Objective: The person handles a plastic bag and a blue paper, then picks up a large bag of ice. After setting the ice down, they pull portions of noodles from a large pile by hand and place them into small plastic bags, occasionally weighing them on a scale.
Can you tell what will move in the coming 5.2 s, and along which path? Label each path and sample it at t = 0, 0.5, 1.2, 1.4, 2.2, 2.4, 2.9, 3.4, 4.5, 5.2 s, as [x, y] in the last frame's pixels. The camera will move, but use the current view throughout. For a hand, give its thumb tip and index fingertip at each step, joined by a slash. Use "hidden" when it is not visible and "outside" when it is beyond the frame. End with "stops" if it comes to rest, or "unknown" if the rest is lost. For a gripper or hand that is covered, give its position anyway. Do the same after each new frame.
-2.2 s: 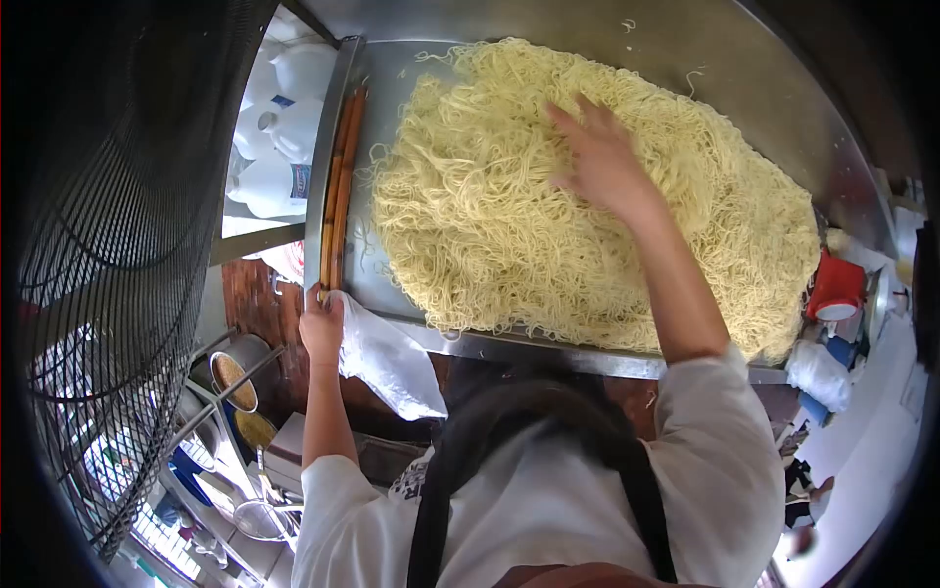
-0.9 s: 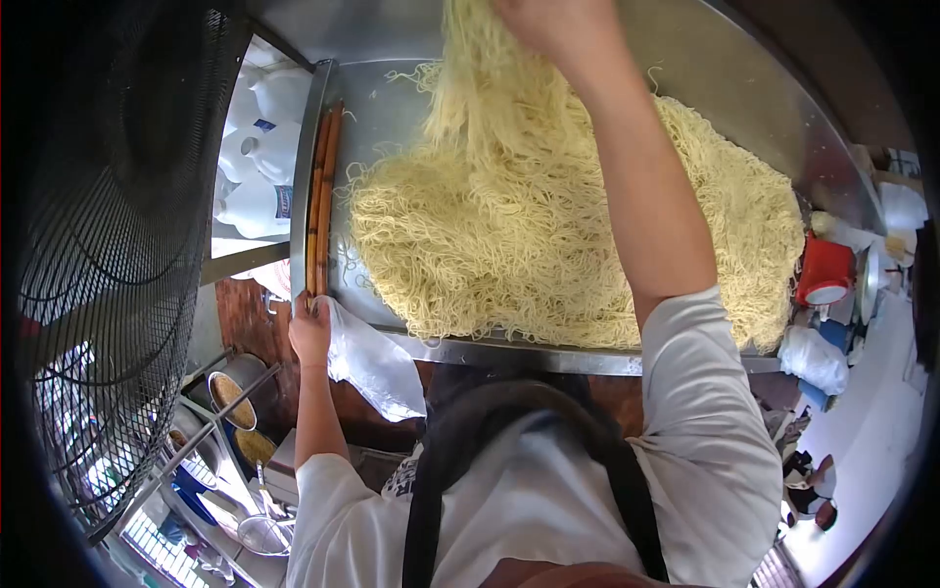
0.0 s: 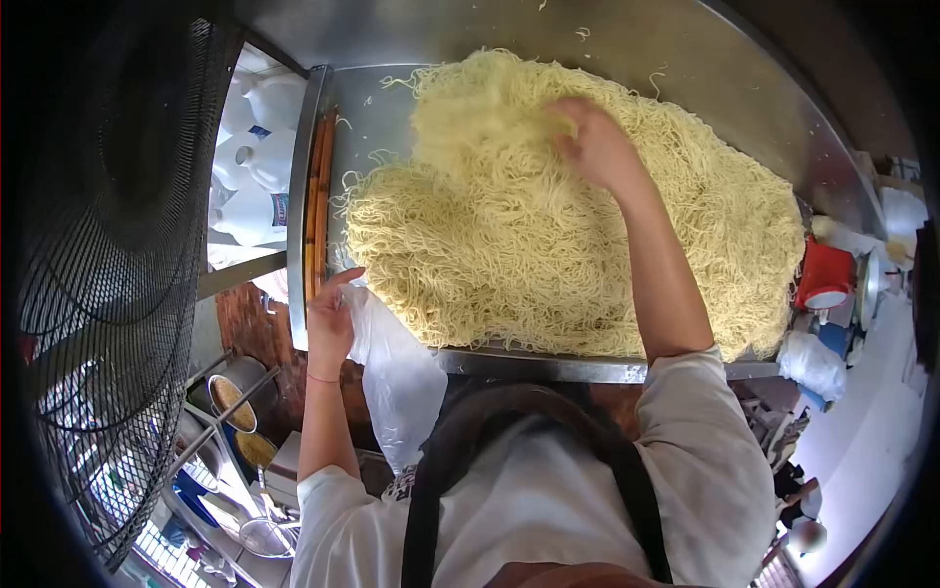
small clear plastic bag: [398, 373] [439, 355] [512, 245] [463, 241] [462, 312] [525, 327] [547, 342] [514, 339] [444, 317] [460, 370]
large pile of yellow noodles: [573, 218] [590, 233] [623, 237] [621, 241] [591, 222] [598, 230] [670, 276] [651, 259] [607, 233] [590, 245]
left hand: [360, 297]/[360, 273] [395, 268]/[407, 244] [452, 122]/[423, 90] [394, 111]/[370, 76] [450, 214]/[436, 187] [528, 228]/[521, 214] [492, 240]/[494, 212] [422, 222]/[391, 184] [428, 191]/[402, 160] [396, 273]/[372, 228]
right hand: [556, 139]/[545, 100] [501, 104]/[490, 47] [521, 101]/[525, 49] [563, 168]/[553, 99] [612, 220]/[616, 177] [546, 219]/[537, 179] [574, 236]/[616, 125] [612, 225]/[609, 174] [604, 236]/[626, 185] [576, 275]/[587, 224]

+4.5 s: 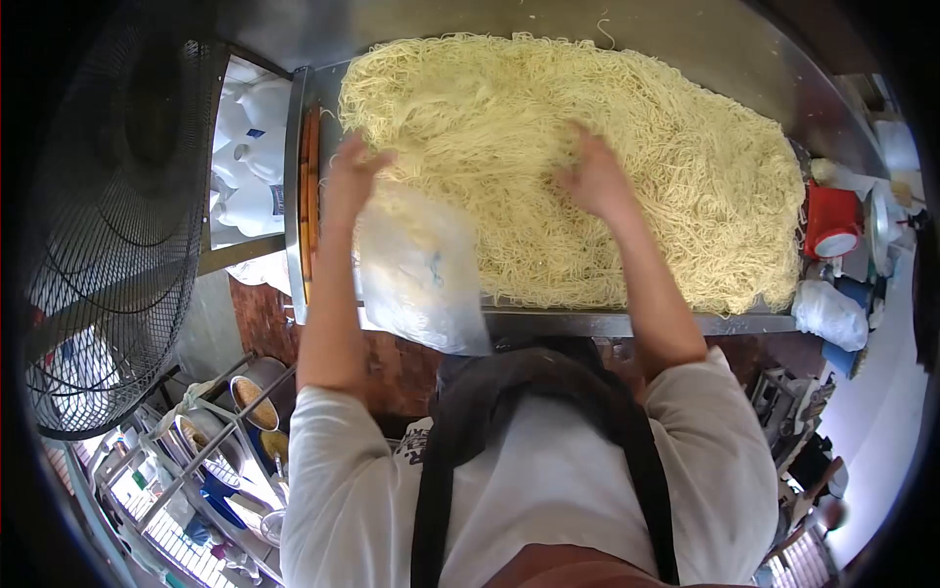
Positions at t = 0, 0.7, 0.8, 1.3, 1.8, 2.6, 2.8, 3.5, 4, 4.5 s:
small clear plastic bag: [421, 270] [437, 317] [437, 339] [462, 299] [390, 368] [382, 155] [447, 155] [356, 213] [374, 212] [374, 229]
large pile of yellow noodles: [573, 173] [555, 182] [557, 201] [556, 216] [557, 195] [600, 168] [603, 156] [565, 167] stops
left hand: [394, 154]/[371, 132] [368, 227]/[346, 191] [424, 241]/[402, 212] [384, 222]/[363, 191] [361, 337]/[361, 310] [334, 70]/[328, 72] [436, 68]/[424, 71] [393, 248]/[394, 247] [399, 261]/[394, 258] [428, 252]/[427, 234]
right hand: [564, 172]/[578, 121] [540, 212]/[543, 160] [514, 228]/[521, 189] [555, 139]/[568, 100] [422, 215]/[403, 196] [578, 125]/[567, 67] [453, 178]/[427, 121] [440, 235]/[411, 216] [445, 236]/[417, 211] [428, 244]/[402, 220]

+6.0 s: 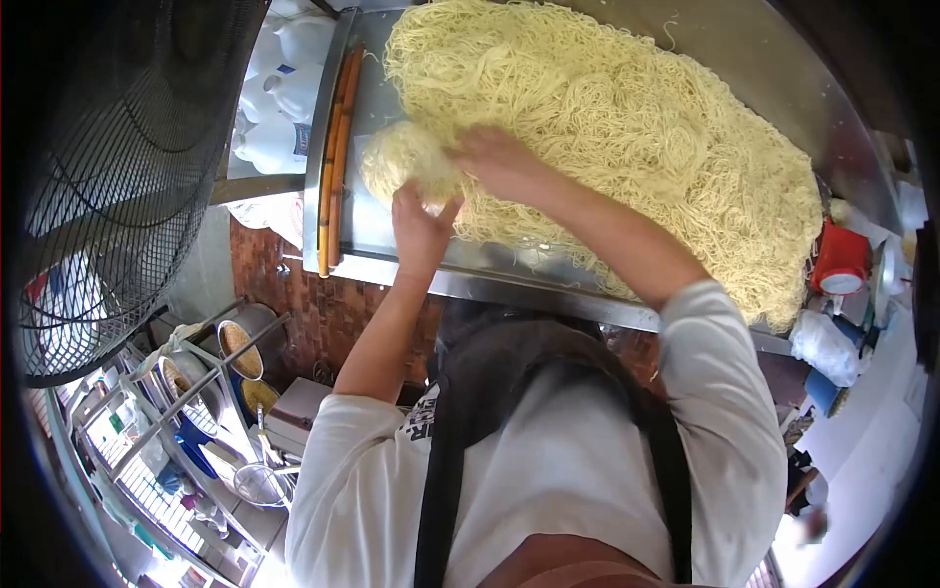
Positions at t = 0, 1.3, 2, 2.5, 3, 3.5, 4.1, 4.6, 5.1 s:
small clear plastic bag: [408, 162] [442, 180] [438, 234] [458, 234] [441, 187] [460, 231] [447, 214] [406, 264] [409, 255]
left hand: [455, 199]/[416, 179] [444, 194]/[439, 164] [404, 231]/[403, 193] [415, 230]/[416, 198] [457, 242]/[439, 219] [437, 166]/[449, 174] [436, 204]/[428, 184] [390, 248]/[386, 217] [411, 231]/[412, 199]
right hand: [481, 163]/[453, 150] [478, 199]/[463, 176] [511, 165]/[512, 140] [723, 146]/[721, 137] [564, 169]/[536, 148] [433, 199]/[422, 178] [502, 194]/[480, 153] [575, 118]/[574, 100] [582, 166]/[538, 102]

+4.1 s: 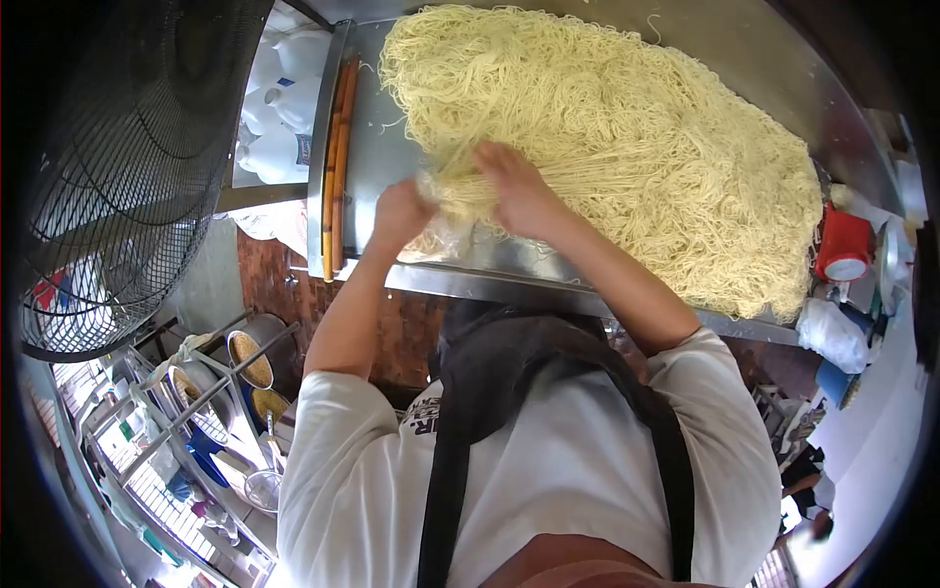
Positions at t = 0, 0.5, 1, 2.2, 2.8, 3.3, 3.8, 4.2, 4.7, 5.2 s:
small clear plastic bag: [444, 215] [400, 259] [403, 251] [450, 198] [449, 185] [456, 190] [444, 193] [427, 204] [442, 196] [460, 198]
left hand: [433, 206]/[425, 186] [385, 244]/[380, 216] [403, 227]/[404, 198] [433, 210]/[442, 172] [444, 191]/[438, 186] [391, 175]/[407, 178] [393, 170]/[409, 177] [388, 177]/[400, 184] [425, 176]/[434, 183] [475, 183]/[450, 146]
right hand: [494, 192]/[471, 154] [564, 115]/[562, 99] [567, 159]/[521, 100] [752, 104]/[758, 80] [504, 186]/[498, 178] [521, 183]/[502, 158] [469, 165]/[470, 155] [435, 208]/[418, 193] [439, 204]/[425, 195] [485, 194]/[464, 179]

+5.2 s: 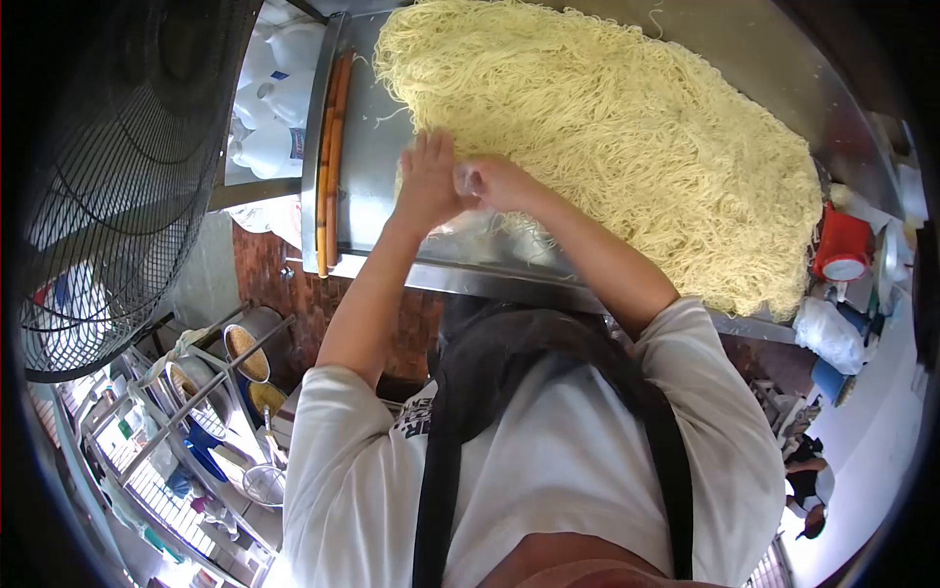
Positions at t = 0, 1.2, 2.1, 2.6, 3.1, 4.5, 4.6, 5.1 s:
small clear plastic bag: [455, 194] [441, 207] [441, 182] [683, 202] [909, 283] [896, 288] [897, 301] [738, 267]
left hand: [471, 179]/[445, 141] [413, 220]/[417, 193] [360, 201]/[375, 208] [764, 204]/[751, 206] unknown
right hand: [482, 190]/[460, 175] [665, 61]/[665, 58] [479, 137]/[472, 134] [800, 270]/[795, 245] unknown

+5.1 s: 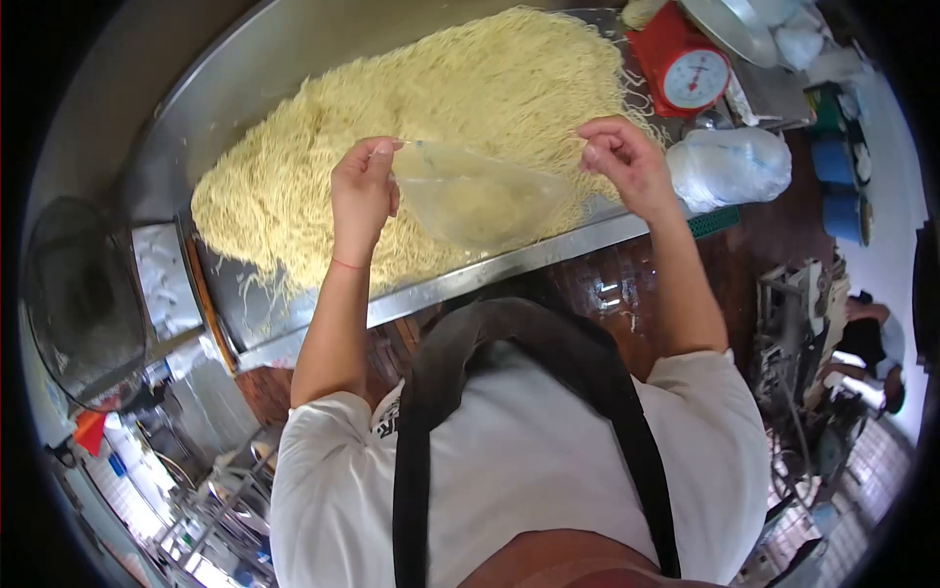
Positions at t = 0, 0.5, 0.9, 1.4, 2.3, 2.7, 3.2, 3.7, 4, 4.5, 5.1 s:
small clear plastic bag: [482, 196] [455, 204] [480, 208] [465, 223] [351, 233] [190, 214] [215, 192] stops
large pile of yellow noodles: [426, 154] [426, 154] [313, 190] [323, 177] [313, 174] [254, 224] [284, 200] [325, 184] [411, 159] [456, 141] [456, 141]
left hand: [386, 145]/[401, 150] [375, 215]/[385, 189] [204, 241]/[202, 244] [304, 152]/[304, 144] [296, 127]/[292, 113] [244, 264]/[240, 249] [269, 214]/[256, 207] [241, 291]/[237, 285] [317, 219]/[307, 210] [353, 297]/[342, 291] [360, 217]/[355, 195]
right hand: [578, 163]/[570, 138] [447, 225]/[446, 227] [478, 197]/[494, 203] [468, 180]/[484, 191] [317, 192]/[335, 185] [156, 190]/[165, 182] [197, 209]/[198, 191] [382, 223]/[386, 211] [440, 256]/[443, 245] [532, 258]/[528, 248] [787, 183]/[801, 183]

